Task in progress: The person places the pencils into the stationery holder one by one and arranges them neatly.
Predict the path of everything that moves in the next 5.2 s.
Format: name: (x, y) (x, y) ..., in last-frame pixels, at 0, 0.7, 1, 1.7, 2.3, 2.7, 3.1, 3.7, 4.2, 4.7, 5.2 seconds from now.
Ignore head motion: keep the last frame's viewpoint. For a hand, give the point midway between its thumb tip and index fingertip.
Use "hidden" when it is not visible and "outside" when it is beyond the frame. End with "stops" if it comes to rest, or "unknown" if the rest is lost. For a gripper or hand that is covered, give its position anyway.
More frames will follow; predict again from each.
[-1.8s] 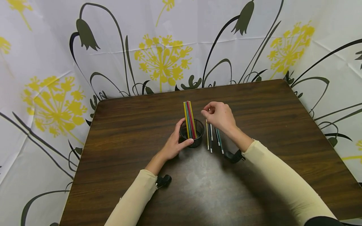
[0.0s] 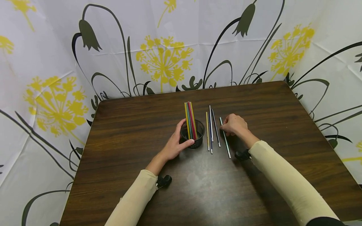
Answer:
teal pencil: (225, 137) (215, 112) (203, 111) (190, 122) stops
right hand: (216, 127) (209, 103) (198, 101) (184, 118) (183, 119) (183, 118) (182, 117) (183, 118) (193, 111) (208, 117) (208, 119)

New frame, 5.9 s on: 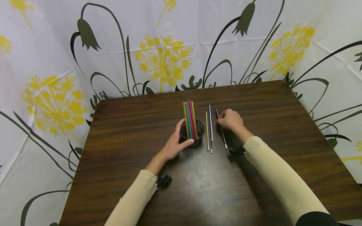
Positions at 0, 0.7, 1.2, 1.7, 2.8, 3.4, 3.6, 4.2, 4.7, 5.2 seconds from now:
dark purple pencil: (221, 129) (215, 108) (200, 111) (192, 121) stops
right hand: (212, 120) (208, 100) (193, 105) (186, 119) (184, 118) (184, 117) (185, 117) (189, 113) (206, 117) (205, 121)

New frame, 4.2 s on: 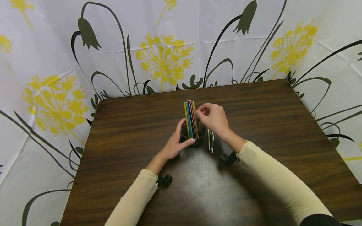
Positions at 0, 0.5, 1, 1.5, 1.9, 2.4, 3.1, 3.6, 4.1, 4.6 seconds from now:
shiny dark gray pencil: (213, 135) (213, 135) (212, 123) (218, 127) (220, 127) (219, 112) (200, 115) (195, 121) stops
right hand: (190, 112) (207, 116) (206, 120) (210, 121) (212, 120) (211, 106) (193, 111) (189, 119) stops

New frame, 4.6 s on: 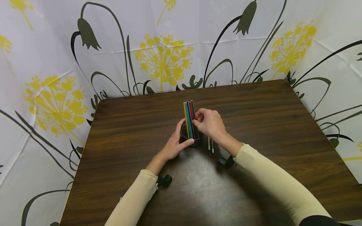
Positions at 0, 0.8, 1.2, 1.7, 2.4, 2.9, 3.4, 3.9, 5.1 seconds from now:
dark blue pencil: (212, 145) (212, 145) (212, 145) (212, 145) (215, 138) (217, 137) (215, 117) (196, 117) (190, 122)
right hand: (187, 119) (189, 119) (200, 113) (204, 123) (207, 126) (208, 126) (209, 106) (191, 108) (184, 118)

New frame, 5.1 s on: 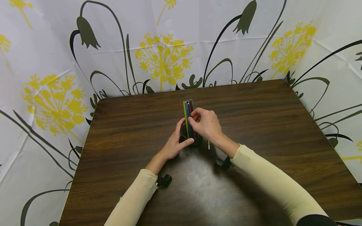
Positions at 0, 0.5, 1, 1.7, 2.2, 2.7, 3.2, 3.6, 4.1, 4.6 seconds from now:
yellow pencil: (209, 144) (209, 144) (209, 144) (209, 144) (209, 144) (209, 144) (210, 130) (214, 130) (215, 117) (205, 102)
right hand: (183, 118) (183, 117) (183, 117) (185, 116) (199, 111) (202, 119) (201, 122) (203, 122) (204, 108) (193, 96)

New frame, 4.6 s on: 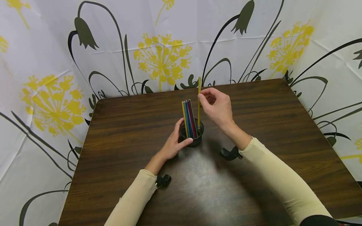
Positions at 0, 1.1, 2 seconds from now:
yellow pencil: (199, 104) (190, 120) (194, 119)
right hand: (192, 96) (184, 116) (184, 117)

